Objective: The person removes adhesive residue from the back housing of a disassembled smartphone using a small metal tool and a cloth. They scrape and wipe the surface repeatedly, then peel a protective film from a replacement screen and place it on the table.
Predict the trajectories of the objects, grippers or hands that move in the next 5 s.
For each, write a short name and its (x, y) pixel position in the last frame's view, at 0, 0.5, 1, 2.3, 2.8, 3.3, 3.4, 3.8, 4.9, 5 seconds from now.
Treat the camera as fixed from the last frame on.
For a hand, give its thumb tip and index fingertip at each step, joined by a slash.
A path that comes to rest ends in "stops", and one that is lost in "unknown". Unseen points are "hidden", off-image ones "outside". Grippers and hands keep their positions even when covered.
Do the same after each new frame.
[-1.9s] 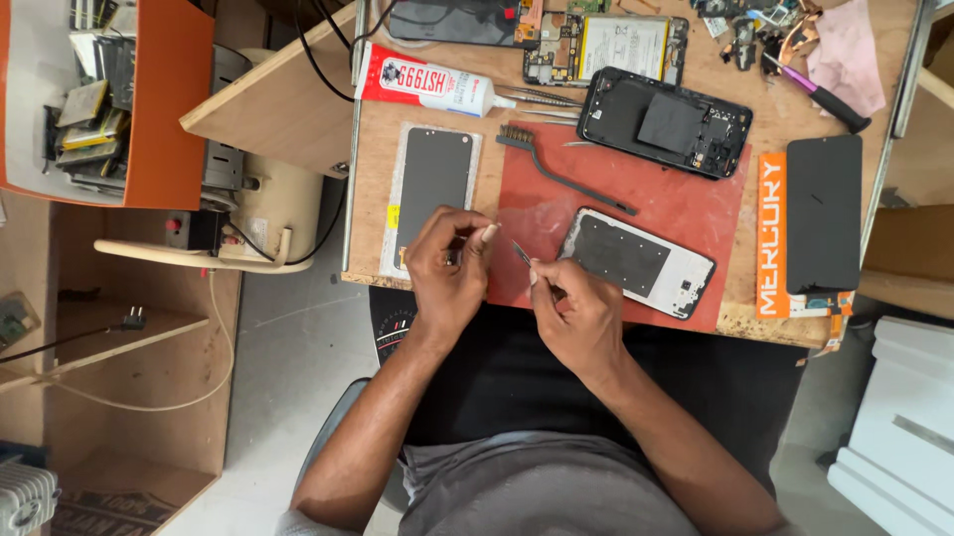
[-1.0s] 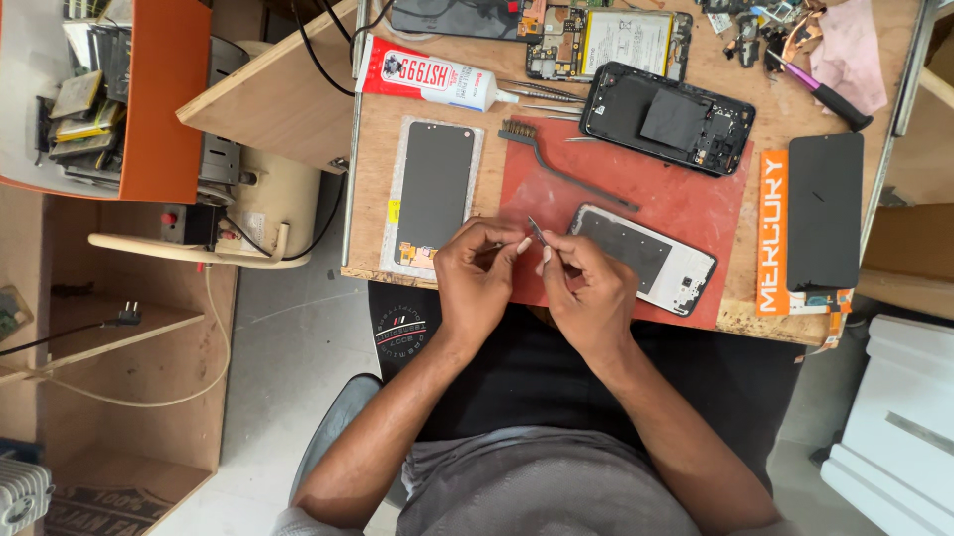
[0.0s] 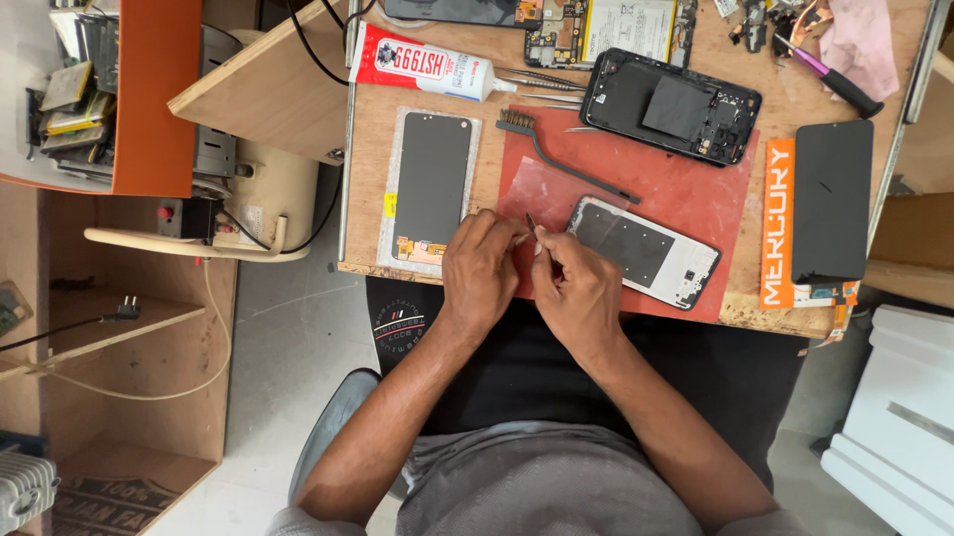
small metal scalpel blade: (531, 225) (527, 223) (530, 228) hidden hidden hidden hidden (530, 234) (543, 255) (543, 255)
large clear plastic film: (546, 199) (546, 199) (546, 199) (577, 223) (853, 169) (791, 69) (804, 84) stops
small clear film piece: hidden hidden hidden (539, 275) (532, 269) (526, 263) (525, 262) (520, 258) (546, 281) (549, 282)
left hand: (511, 238)/(520, 229) (517, 240)/(521, 228) (508, 240)/(519, 232) (528, 266)/(536, 268) (412, 228)/(408, 232) (504, 243)/(508, 241) (507, 243)/(511, 242) (508, 243)/(512, 241) (541, 300)/(539, 305) (542, 300)/(540, 305)
right hand: (541, 246)/(542, 233) (538, 246)/(537, 231) (538, 251)/(540, 246) (612, 236)/(596, 234) (853, 185)/(828, 203) (827, 121)/(826, 102) (648, 215)/(644, 199) (540, 262)/(534, 251) (572, 282)/(556, 283) (571, 280)/(557, 284)

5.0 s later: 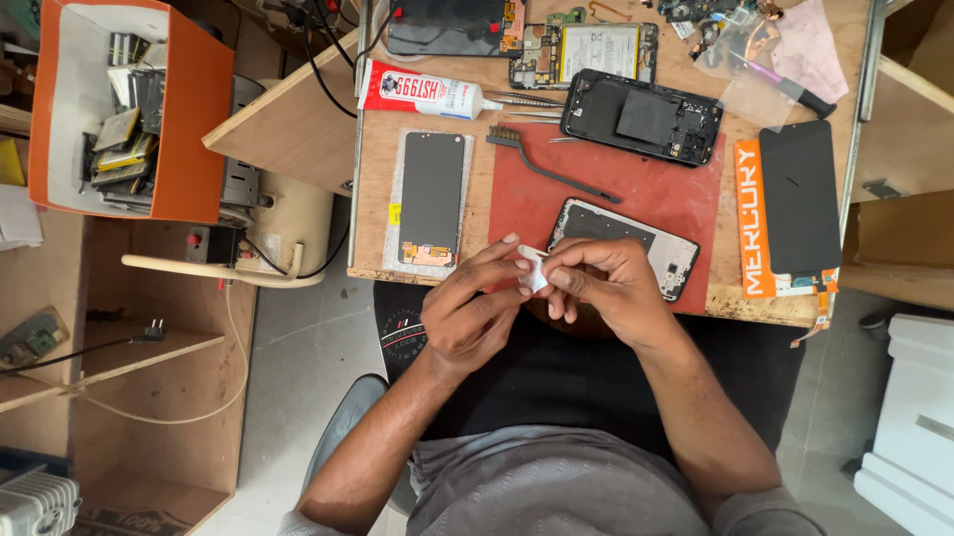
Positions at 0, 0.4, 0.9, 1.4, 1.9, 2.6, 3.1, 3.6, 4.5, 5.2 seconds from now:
small metal scalpel blade: (529, 250) (536, 255) (543, 251) (539, 243) (535, 234) (535, 233) (523, 243) (521, 263) (711, 169) (707, 191)
small clear film piece: (534, 272) (538, 279) (534, 281) (525, 292) (523, 287) (521, 277) (516, 278) (510, 279) (495, 275) (491, 274)
left hand: (528, 288)/(524, 289) (541, 302)/(541, 268) (544, 321)/(525, 290) (542, 307)/(528, 269) (525, 294)/(517, 268) (518, 277)/(521, 253) (526, 289)/(525, 257) (506, 291)/(512, 256) (489, 279)/(495, 249) (485, 278)/(488, 252)
right hand: (554, 271)/(543, 277) (549, 272)/(537, 272) (551, 278)/(553, 278) (747, 134)/(744, 106) (544, 275)/(543, 253) (534, 263)/(537, 250) (526, 275)/(533, 266) (528, 290)/(535, 284) (705, 198)/(711, 186) (746, 206)/(727, 191)

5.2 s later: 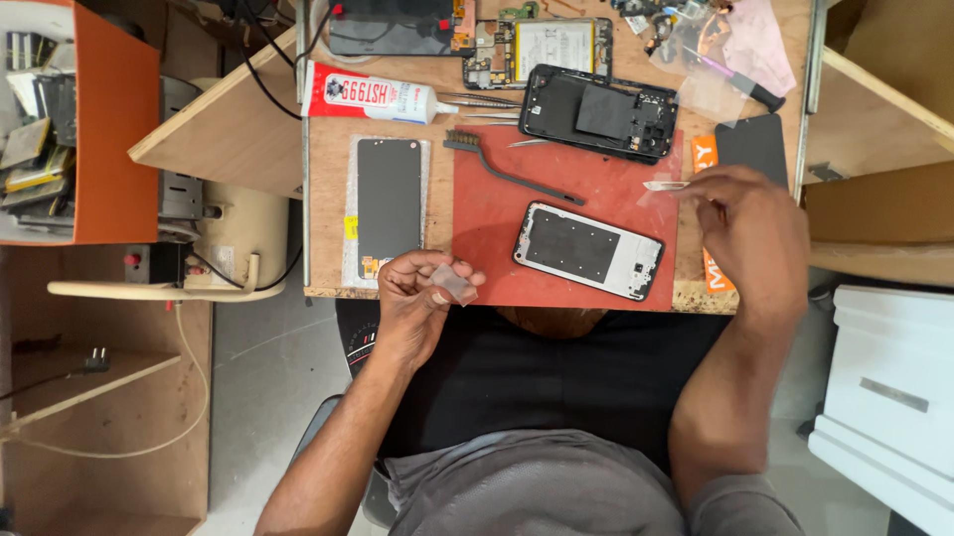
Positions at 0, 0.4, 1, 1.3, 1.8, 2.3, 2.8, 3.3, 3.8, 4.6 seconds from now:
curved metal tweezers: (528, 143) (511, 142) (542, 127) (547, 167) (507, 219) (461, 279) stops
black phone back housing: (599, 115) (599, 115) (578, 90) (575, 103) stops
left hand: (446, 289)/(448, 260) (448, 296)/(449, 266) (442, 291)/(446, 258) (442, 293)/(447, 260) (443, 294)/(449, 260) (445, 302)/(453, 260) (448, 308)/(456, 271) stops
right hand: (703, 200)/(684, 185) (540, 158)/(521, 145) (574, 128)/(569, 121) (562, 165)/(554, 156) (544, 235)/(517, 205) (489, 283)/(480, 266) (490, 277)/(467, 269) (491, 278)/(470, 270) (487, 283)/(471, 276) (487, 278)/(471, 268)

